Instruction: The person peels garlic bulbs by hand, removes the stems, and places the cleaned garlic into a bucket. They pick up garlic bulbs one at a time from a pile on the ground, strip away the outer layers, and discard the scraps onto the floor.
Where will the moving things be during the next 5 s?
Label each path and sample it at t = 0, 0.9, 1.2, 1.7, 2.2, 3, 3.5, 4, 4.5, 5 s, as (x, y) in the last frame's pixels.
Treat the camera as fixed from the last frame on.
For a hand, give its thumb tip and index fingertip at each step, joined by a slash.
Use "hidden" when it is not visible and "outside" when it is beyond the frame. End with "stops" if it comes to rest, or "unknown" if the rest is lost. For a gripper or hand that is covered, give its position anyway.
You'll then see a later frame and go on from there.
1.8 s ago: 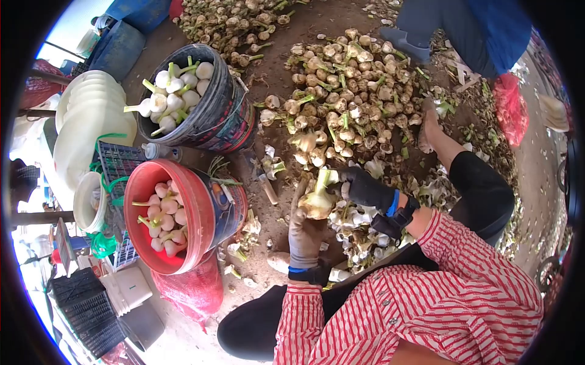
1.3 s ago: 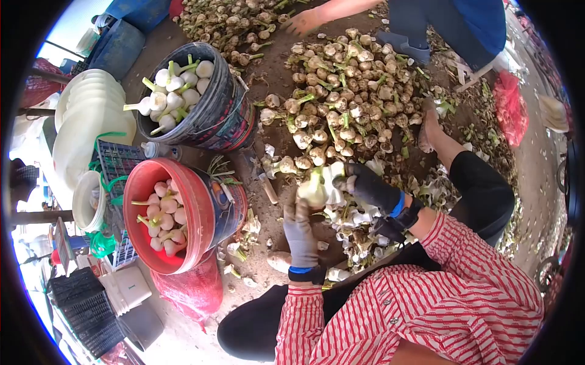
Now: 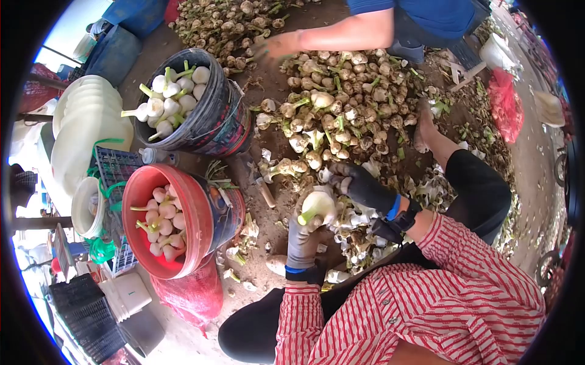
garlic bulb with green stem: (318, 206) (312, 216) (316, 218) (296, 226) (312, 234) (311, 229) (291, 223) (301, 219) (300, 218) (153, 116)
left hand: (321, 220)/(313, 190) (293, 206)/(306, 203) (301, 212)/(306, 203) (289, 213)/(300, 209) (297, 209)/(317, 206) (293, 206)/(313, 205) (294, 213)/(303, 209) (314, 215)/(298, 205) (294, 213)/(298, 206) (193, 204)/(202, 185)
right hand: (333, 182)/(328, 181) (347, 206)/(331, 193) (331, 209)/(317, 194) (357, 226)/(325, 223) (324, 220)/(316, 199) (330, 214)/(319, 205) (325, 228)/(321, 216) (330, 227)/(320, 216) (320, 241)/(313, 237) (306, 178)/(297, 174)

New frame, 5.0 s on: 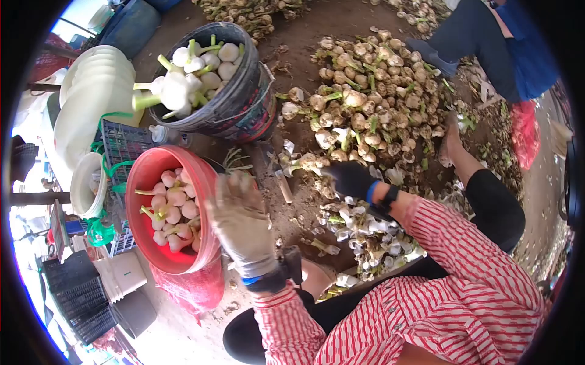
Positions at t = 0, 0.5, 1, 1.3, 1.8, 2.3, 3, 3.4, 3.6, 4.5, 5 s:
garlic bulb with green stem: (308, 162) (297, 163) (336, 202) (339, 212) (338, 212) (336, 206) (351, 209) (357, 214) (361, 214) (342, 223) (342, 222)
left hand: (214, 200)/(228, 179) (313, 196)/(290, 182) (351, 211)/(330, 185) (352, 224)/(331, 194) (322, 219)/(335, 199) (333, 209)/(326, 195) (368, 218)/(346, 194) (369, 231)/(354, 199) (367, 228)/(357, 193) (343, 216)/(342, 207) (345, 216)/(344, 210)
right hand: (334, 179)/(325, 173) (318, 167)/(311, 163) (344, 188)/(339, 168) (360, 196)/(349, 180) (359, 200)/(350, 184) (366, 204)/(360, 201) (372, 212)/(371, 199) (375, 203)/(376, 198) (375, 203)/(371, 201) (370, 223)/(356, 200) (369, 223)/(364, 207)

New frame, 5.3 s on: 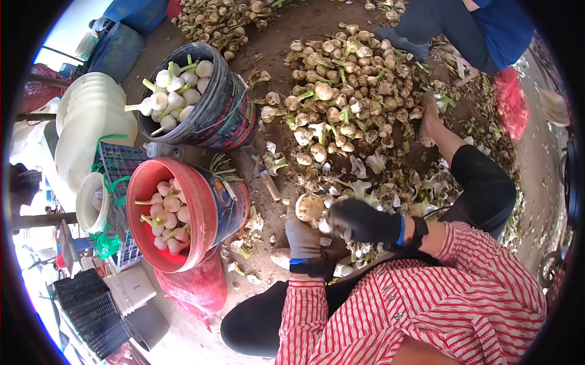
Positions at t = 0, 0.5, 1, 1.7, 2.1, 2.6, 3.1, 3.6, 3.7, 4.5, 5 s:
garlic bulb with green stem: (309, 207) (319, 209) (300, 206) (163, 122) (169, 115) hidden hidden hidden hidden hidden hidden
garlic bulb with green stem: (304, 159) (304, 159) (304, 159) (304, 159) (296, 168) (325, 190) (324, 198) (319, 198) (319, 195) (322, 198) (336, 202)
left hand: (295, 196)/(308, 193) (306, 194)/(316, 200) (291, 206)/(303, 199) (213, 189)/(230, 171) (290, 189)/(286, 183) (337, 200)/(315, 176) (338, 210)/(320, 181) (323, 208)/(313, 180) (314, 205)/(312, 181) (327, 203)/(319, 184) (341, 206)/(324, 181)
right hand: (338, 222)/(334, 216) (336, 209)/(326, 195) (357, 223)/(351, 211) (315, 166)/(307, 158) (306, 178)/(290, 159) (326, 180)/(329, 176) (338, 184)/(335, 185) (337, 181)/(331, 174) (336, 184)/(330, 172) (349, 190)/(343, 190) (353, 187)/(340, 181)

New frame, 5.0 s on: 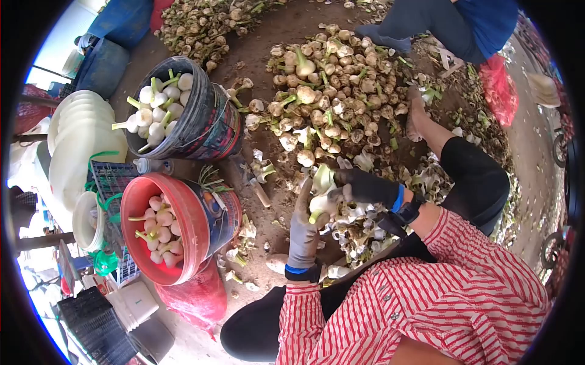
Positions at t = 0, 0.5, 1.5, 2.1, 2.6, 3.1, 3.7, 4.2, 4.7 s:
garlic bulb with green stem: (322, 206) (298, 214) hidden hidden hidden hidden hidden hidden hidden
garlic bulb with green stem: hidden hidden hidden (334, 197) (313, 205) (311, 206) (313, 201) (311, 208) (283, 221)
left hand: (326, 211)/(309, 186) (289, 208)/(303, 202) (238, 213)/(246, 198) (289, 204)/(289, 195) (327, 206)/(304, 192) (306, 205)/(308, 194) (312, 200)/(297, 194) (306, 213)/(314, 199) (308, 218)/(302, 211)
right hand: (339, 190)/(325, 184) (347, 170)/(328, 165) (377, 196)/(376, 193) (336, 190)/(337, 187) (315, 197)/(313, 192) (327, 197)/(322, 192) (328, 190)/(318, 182) (336, 191)/(337, 189) (334, 207)/(326, 205)

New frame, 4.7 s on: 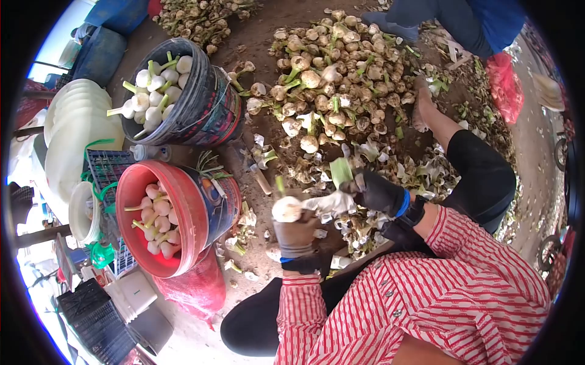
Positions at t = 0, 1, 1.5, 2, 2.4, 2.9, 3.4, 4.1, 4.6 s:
garlic bulb with green stem: hidden hidden (333, 193) (331, 196) (314, 196) (312, 198) (319, 189) (324, 190) (328, 193)
left hand: (313, 208)/(307, 200) (262, 196)/(272, 182) (348, 194)/(324, 178) (347, 200)/(328, 181) (298, 193)/(319, 185) (305, 209)/(311, 178) (330, 196)/(311, 176) (333, 197)/(317, 177) (331, 203)/(324, 177)
right hand: (342, 197)/(333, 194) (367, 200)/(356, 193) (347, 183)/(337, 168) (346, 188)/(335, 183) (349, 198)/(332, 188) (359, 184)/(346, 164) (340, 191)/(329, 179) (348, 179)/(336, 171) (338, 178)/(333, 175)

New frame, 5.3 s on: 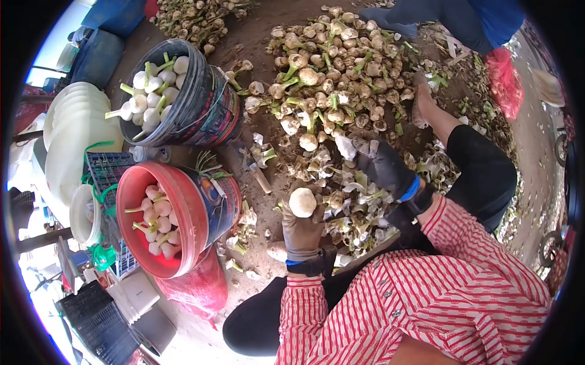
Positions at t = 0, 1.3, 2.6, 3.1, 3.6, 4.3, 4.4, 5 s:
garlic bulb with green stem: hidden (322, 195) (309, 197) (329, 198) (303, 205) (187, 135) (127, 100) (141, 101)
left hand: (283, 204)/(299, 183) (333, 201)/(309, 181) (299, 209)/(306, 187) (341, 212)/(309, 170) (315, 198)/(314, 188) (168, 167)/(190, 139) (151, 157)/(171, 131) (330, 176)/(304, 153)
right hand: (366, 141)/(349, 139) (323, 184)/(323, 178) (345, 177)/(335, 177) (336, 177)/(327, 177) (363, 187)/(345, 188) (328, 205)/(315, 186) (327, 142)/(322, 127) (335, 140)/(320, 133)

